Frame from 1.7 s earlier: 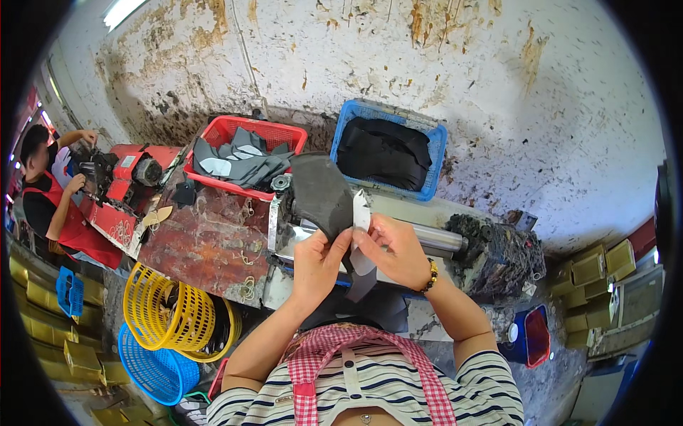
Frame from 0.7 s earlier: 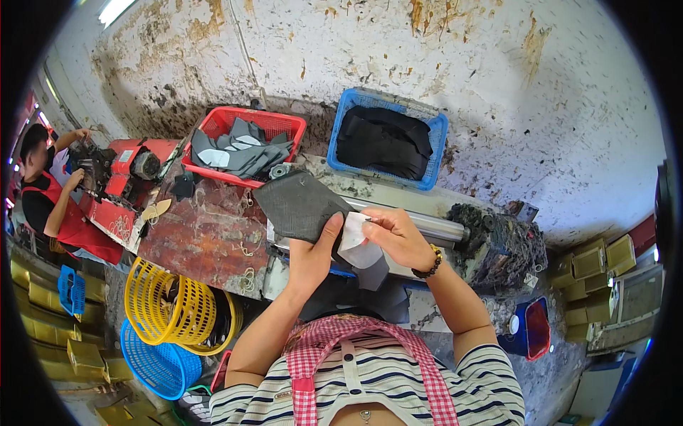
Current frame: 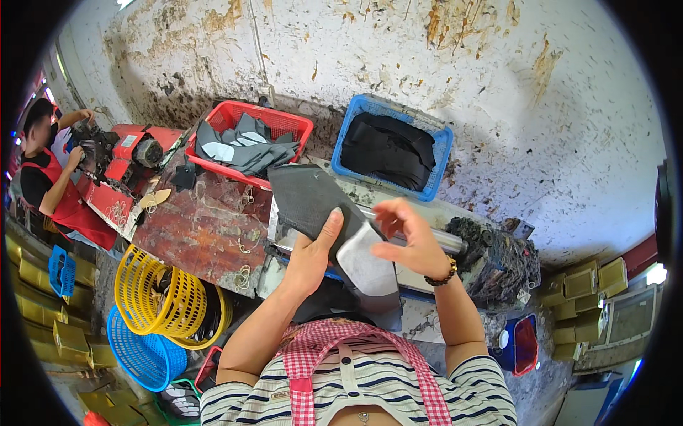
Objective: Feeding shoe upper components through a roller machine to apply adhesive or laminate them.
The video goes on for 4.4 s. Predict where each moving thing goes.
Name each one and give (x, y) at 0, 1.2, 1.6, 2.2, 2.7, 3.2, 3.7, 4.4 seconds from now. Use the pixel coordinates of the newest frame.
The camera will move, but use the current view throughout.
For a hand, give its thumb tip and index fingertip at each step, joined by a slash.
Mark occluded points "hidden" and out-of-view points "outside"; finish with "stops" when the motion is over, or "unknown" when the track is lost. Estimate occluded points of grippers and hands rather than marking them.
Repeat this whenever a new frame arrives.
black shoe upper piece with white patch: (339, 232) (384, 250) (390, 265) (371, 286) (352, 260) (382, 201) (408, 143) (373, 143)
left hand: (328, 211)/(338, 215) (338, 220)/(341, 192) (363, 251)/(372, 192) (335, 287)/(336, 282) (321, 264)/(308, 255) (337, 263)/(332, 254) (384, 168)/(375, 135) (361, 132)/(366, 127)
right hand: (380, 237)/(381, 225) (409, 240)/(399, 239) (386, 228)/(372, 202) (430, 263)/(432, 270) (398, 209)/(406, 217) (419, 180)/(420, 176) (426, 134)/(421, 130) (376, 138)/(394, 146)

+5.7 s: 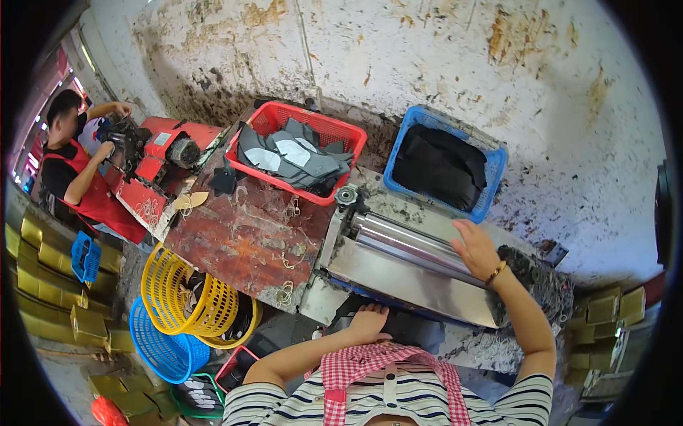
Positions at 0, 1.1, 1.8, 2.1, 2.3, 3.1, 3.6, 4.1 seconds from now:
small stack of black shoe uppers: (395, 328) (427, 331) (427, 331) (406, 329) (410, 331) (422, 339) (414, 340) (415, 342)
black shoe upper piece: hidden (408, 287) (422, 226) (436, 209) (451, 203) (442, 225) (451, 225) (459, 217)
black shoe upper piece: hidden hidden (401, 292) (440, 242) (454, 228) hidden hidden hidden
black shoe upper piece: hidden hidden hidden hidden hidden (411, 295) (421, 261) (451, 222)
left hand: (386, 336)/(385, 309) (372, 311)/(365, 302) (356, 314)/(349, 300) (372, 328)/(361, 308) (379, 334)/(373, 310) (385, 334)/(371, 333) (381, 359)/(381, 339) (371, 364)/(382, 334)
right hand: (450, 240)/(452, 227) (449, 237)/(446, 243) (462, 247)/(465, 245) (480, 234)/(481, 219) (485, 221)/(489, 211) (474, 242)/(477, 238) (480, 228)/(476, 218) (491, 229)/(484, 229)

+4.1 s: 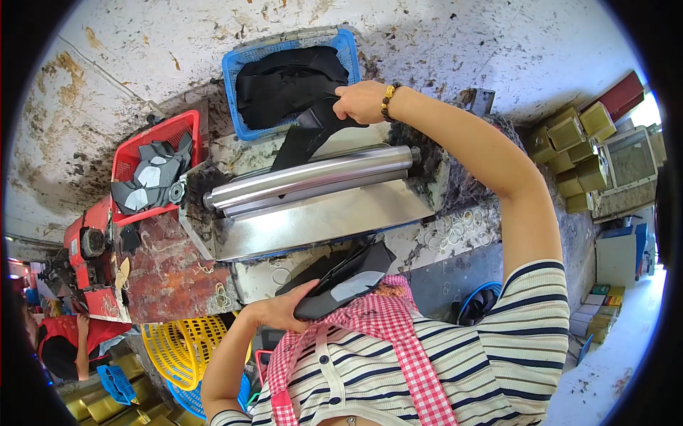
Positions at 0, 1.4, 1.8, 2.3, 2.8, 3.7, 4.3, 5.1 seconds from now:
small stack of black shoe uppers: (341, 279) (350, 259) (348, 267) (348, 264) (339, 265) (351, 278) stops
black shoe upper piece: (312, 126) (306, 141) (315, 132) (245, 98) (128, 159) hidden hidden hidden
black shoe upper piece: hidden (310, 220) (308, 180) hidden hidden hidden hidden hidden
black shoe upper piece: hidden hidden hidden hidden hidden (310, 231) (300, 161) (298, 149)
black shoe upper piece: hidden hidden hidden hidden hidden hidden (309, 229) (288, 190)
left hand: (317, 321)/(315, 283) (290, 270)/(297, 263) (325, 289)/(311, 270) (325, 286)/(317, 271) (332, 285)/(327, 260) (289, 264)/(294, 261) (301, 272)/(302, 273) (324, 294)/(323, 275)
right hand: (357, 114)/(349, 119) (351, 142)/(361, 137) (355, 119)/(354, 109) (237, 48)/(236, 45) (168, 164)/(166, 166) (340, 151)/(347, 147) (339, 146)/(341, 144) (338, 151)/(343, 141)

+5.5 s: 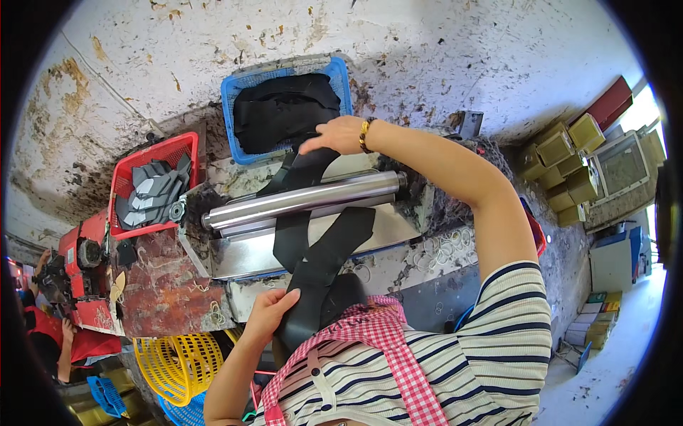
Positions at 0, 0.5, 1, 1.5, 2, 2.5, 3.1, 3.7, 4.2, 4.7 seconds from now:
red plastic basket: (155, 186) (155, 186) (155, 186) (155, 186) (155, 186) (163, 192) (142, 247) (126, 264) stops
black shoe upper piece: (293, 173) (301, 162) (317, 164) (290, 149) (207, 111) (153, 193) hidden hidden hidden hidden
black shoe upper piece: (320, 266) (310, 227) hidden hidden hidden hidden hidden hidden hidden hidden
black shoe upper piece: hidden (328, 286) (325, 228) (302, 178) hidden hidden hidden hidden hidden hidden
left hand: (300, 295)/(305, 300) (310, 306)/(311, 294) (285, 278)/(273, 281) (241, 302)/(239, 305) (177, 259)/(185, 259) (171, 220)/(174, 219) (152, 271)/(153, 270) (290, 122)/(291, 142) (276, 125)/(289, 132) (274, 126)/(289, 132)
right hand: (332, 148)/(323, 153) (350, 168)/(344, 162) (361, 169)/(365, 158) (317, 112)/(316, 103) (191, 72)/(187, 66) (195, 174)/(196, 174) (332, 92)/(333, 82) (303, 89)/(321, 84) (305, 93)/(321, 87) (302, 89)/(312, 100)

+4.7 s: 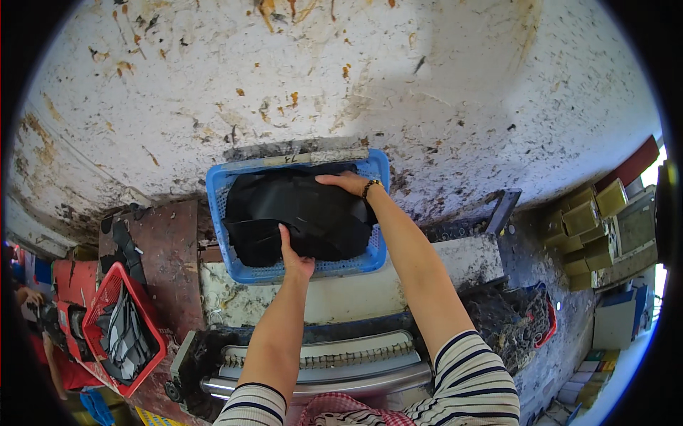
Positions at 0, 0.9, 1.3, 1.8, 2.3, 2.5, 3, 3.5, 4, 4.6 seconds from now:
large stack of black shoe uppers: (299, 216) (266, 280) outside outside outside outside outside outside outside outside
black shoe upper piece: hidden hidden hidden hidden hidden hidden outside (296, 407) (289, 350) (270, 284)
black shoe upper piece: hidden hidden hidden hidden hidden hidden hidden outside (312, 390) (304, 314)
left hand: (280, 227)/(299, 227) (175, 284)/(220, 232) outside outside outside outside outside outside outside outside
right hand: (319, 182)/(332, 186) (298, 272)/(252, 221) unknown

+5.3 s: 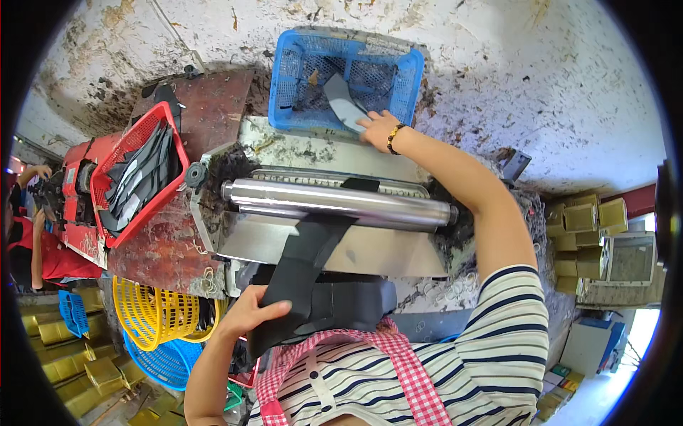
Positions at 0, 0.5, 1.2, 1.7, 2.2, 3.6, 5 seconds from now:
large stack of black shoe uppers: (347, 304) (347, 304) (347, 304) (347, 304) (323, 301) (342, 300) (321, 296)
black shoe upper piece: (304, 256) (322, 174) (320, 165) (316, 159) (340, 159) (348, 116) (348, 116)
black shoe upper piece: hidden (321, 269) (310, 202) hidden hidden hidden hidden
black shoe upper piece: hidden hidden (320, 264) (316, 214) hidden hidden hidden
black shoe upper piece: hidden hidden hidden (338, 262) (326, 221) hidden hidden
black shoe upper piece: hidden hidden hidden hidden hidden (292, 263) (322, 116)
left hand: (290, 304)/(290, 303) (299, 295)/(298, 297) (312, 285)/(308, 290) (317, 290)/(319, 284) (307, 327)/(301, 303) (272, 299)/(271, 299) (318, 322)/(322, 301)
right hand: (367, 145)/(366, 139) (360, 147)/(340, 141) (374, 153)/(363, 155) (377, 159)/(371, 158) (392, 168)/(396, 155) (335, 179)/(349, 184) (361, 87)/(354, 77)

